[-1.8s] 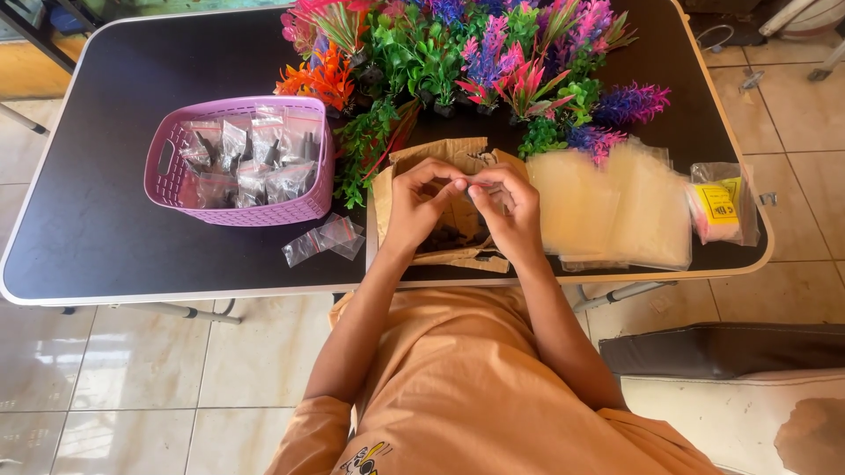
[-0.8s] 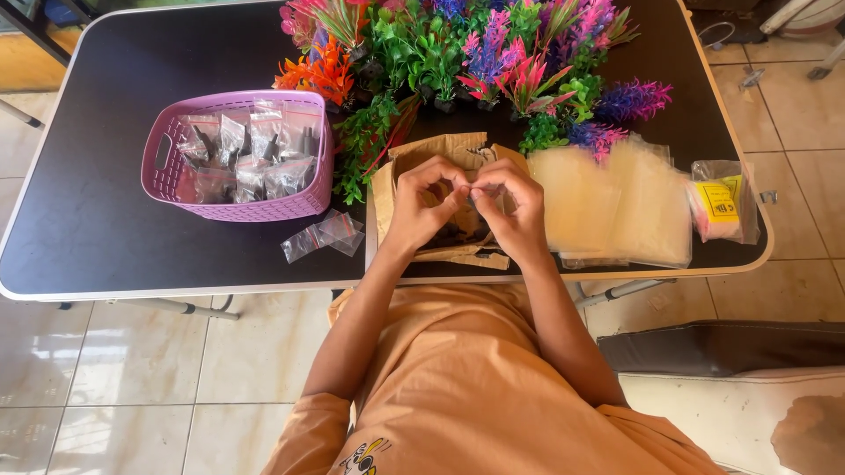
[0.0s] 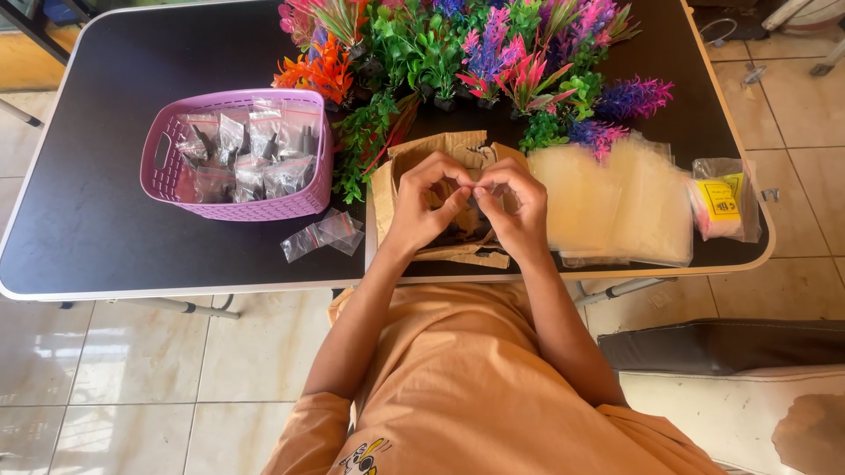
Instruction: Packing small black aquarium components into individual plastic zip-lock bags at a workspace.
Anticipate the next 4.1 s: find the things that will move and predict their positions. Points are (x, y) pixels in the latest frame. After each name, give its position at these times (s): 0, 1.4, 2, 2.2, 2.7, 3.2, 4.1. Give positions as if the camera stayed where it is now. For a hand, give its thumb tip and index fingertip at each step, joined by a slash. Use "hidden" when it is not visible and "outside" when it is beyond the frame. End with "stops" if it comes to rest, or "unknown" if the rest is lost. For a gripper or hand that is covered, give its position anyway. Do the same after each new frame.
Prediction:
small clear zip-lock bag with black air stone: (473, 193) (387, 173) (212, 138) (216, 131) hidden hidden hidden
handful of dark air stones: hidden (497, 204) (484, 214) (485, 215) (486, 219) (486, 218) (506, 215)
left hand: (471, 188)/(473, 185) (386, 171)/(382, 163) (225, 137)/(223, 114) (223, 130)/(222, 113) (234, 130)/(221, 128) (307, 253)/(306, 238) (285, 243)/(295, 235)
right hand: (474, 187)/(474, 187) (463, 200)/(467, 183) (460, 215)/(461, 205) (461, 215)/(461, 206) (455, 224)/(456, 214) (458, 224)/(454, 211) (474, 208)/(473, 202)

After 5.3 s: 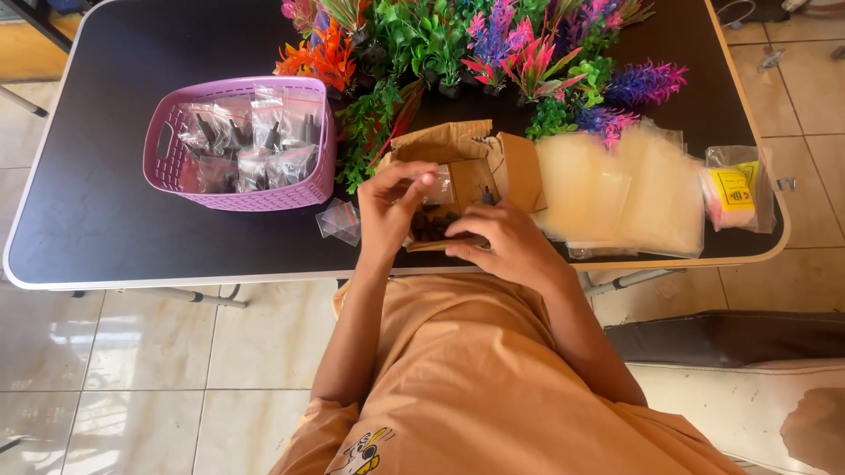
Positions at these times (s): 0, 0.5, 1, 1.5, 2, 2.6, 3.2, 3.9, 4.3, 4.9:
small clear zip-lock bag: (437, 186) (447, 201) (449, 204) (438, 201) stops
dark cylindrical air stone: hidden hidden hidden hidden hidden (442, 201) (457, 190) (446, 200) stops
left hand: (434, 175)/(435, 167) (460, 198)/(450, 189) (458, 195)/(457, 191) (453, 207)/(434, 196) (459, 213)/(437, 196) (453, 208)/(430, 194) (458, 209)/(435, 192) (458, 215)/(440, 195) (459, 215)/(446, 190) (460, 212)/(450, 188)
right hand: (452, 247)/(450, 237) (460, 260)/(455, 242) (468, 225)/(461, 189) (462, 214)/(458, 213) (455, 211)/(463, 217) (453, 201)/(452, 196) (476, 186)/(471, 184) (464, 192)/(454, 194) (464, 192)/(452, 194) (456, 196)/(449, 194)

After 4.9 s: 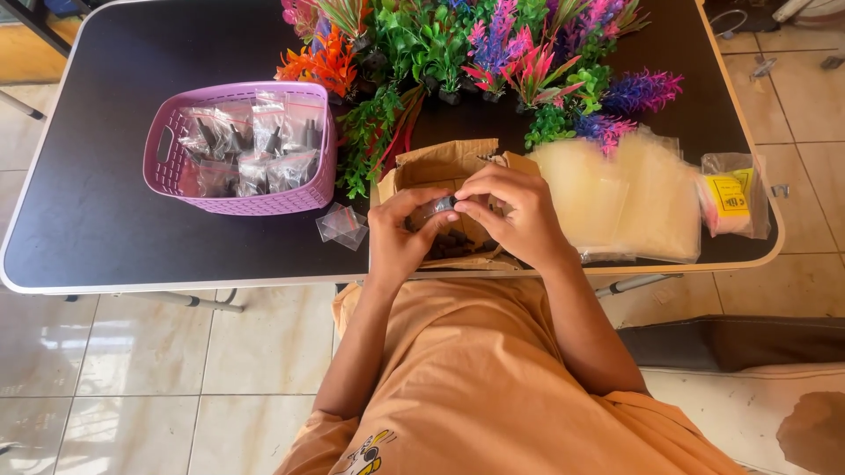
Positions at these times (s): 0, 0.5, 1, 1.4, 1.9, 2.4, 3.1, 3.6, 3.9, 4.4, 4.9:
small clear zip-lock bag: (437, 207) (438, 204) (444, 206) (447, 207) (447, 208) (450, 209) (451, 206) (455, 211) stops
right hand: (458, 199)/(450, 198) (462, 196)/(449, 195) (458, 201)/(453, 199) (460, 202)/(453, 200) (461, 205)/(458, 189) (454, 212)/(451, 186) (459, 205)/(464, 180) (458, 212)/(461, 187) (460, 212)/(467, 193) (458, 211)/(468, 188) (462, 210)/(473, 193)

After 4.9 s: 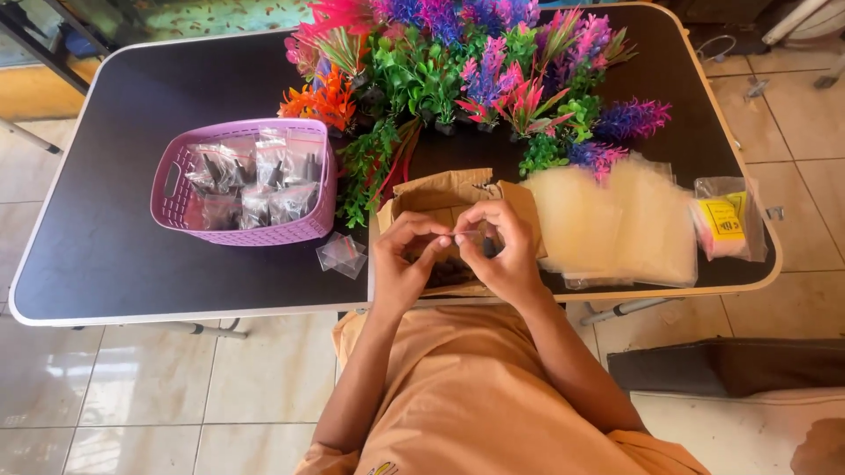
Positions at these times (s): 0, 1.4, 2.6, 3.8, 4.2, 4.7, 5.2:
small clear zip-lock bag: (456, 239) (450, 235) (184, 165) hidden hidden hidden hidden
small clear zip-lock bag: hidden (336, 250) (336, 250) (336, 250) (335, 247) (461, 250) (460, 243)
left hand: (451, 237)/(450, 230) (441, 230)/(441, 231) (178, 172)/(188, 164) (330, 243)/(335, 233) (328, 240)/(336, 243) (463, 253)/(465, 238) (456, 236)/(460, 232)
right hand: (458, 237)/(468, 221) (459, 233)/(478, 218) (446, 252)/(450, 245) (457, 248)/(454, 244) (470, 240)/(468, 235) (471, 241)/(471, 240) (475, 240)/(467, 227)

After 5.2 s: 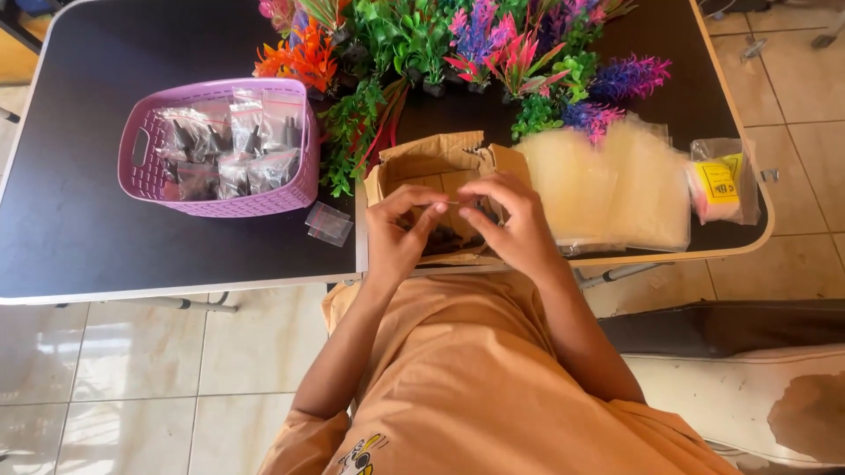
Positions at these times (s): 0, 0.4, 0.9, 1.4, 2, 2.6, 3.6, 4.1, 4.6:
small clear zip-lock bag: (450, 208) (441, 207) (440, 213) (438, 217) (436, 222) (438, 217) (435, 203) (442, 205) (433, 206)
dark cylindrical air stone: hidden hidden hidden (459, 198) (444, 213) (442, 210) (436, 201) (443, 205) (436, 209)
left hand: (446, 201)/(450, 197) (443, 203)/(440, 199) (451, 217)/(432, 216) (456, 210)/(448, 206) (456, 220)/(433, 214) (458, 216)/(440, 198) (437, 201)/(431, 179) (432, 201)/(434, 191) (419, 194)/(420, 189)
right hand: (466, 206)/(457, 192) (452, 239)/(449, 226) (451, 231)/(444, 223) (467, 196)/(458, 192) (439, 220)/(444, 207) (449, 208)/(438, 197) (432, 221)/(434, 176) (446, 213)/(450, 181) (434, 229)/(435, 184)

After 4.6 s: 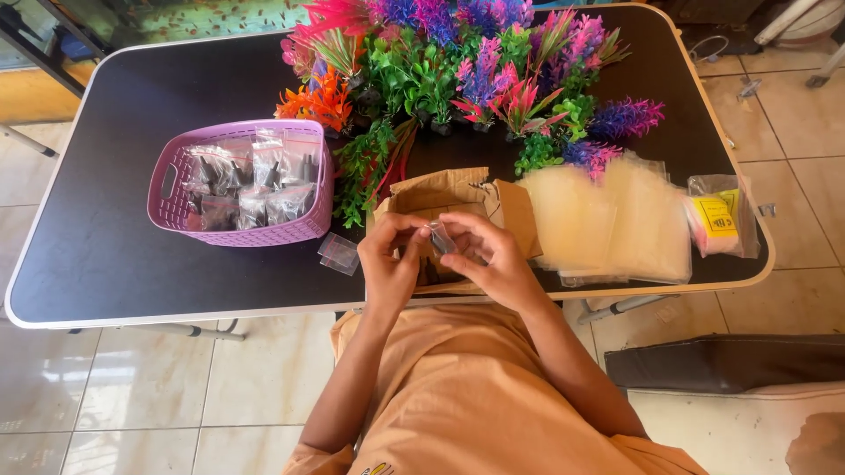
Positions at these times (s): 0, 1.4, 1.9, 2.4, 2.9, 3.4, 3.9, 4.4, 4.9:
small clear zip-lock bag: (440, 237) (438, 234) (443, 238) (460, 246) (452, 240) (447, 249) stops
dark cylindrical air stone: (442, 240) (440, 238) (443, 242) (460, 247) hidden hidden hidden hidden hidden
left hand: (426, 226)/(428, 221) (423, 224)/(428, 229) (432, 228)/(432, 225) (445, 239)/(446, 237) (451, 241)/(450, 234) (443, 246)/(442, 243) (444, 251)/(444, 250) (441, 249)/(441, 249) (447, 253)/(449, 254)
right hand: (440, 259)/(441, 216) (452, 247)/(453, 238) (447, 249)/(447, 236) (445, 255)/(453, 252) (454, 237)/(451, 237) (450, 243)/(449, 241) (448, 246)/(446, 247) (451, 249)/(449, 247) (453, 251)/(453, 249)

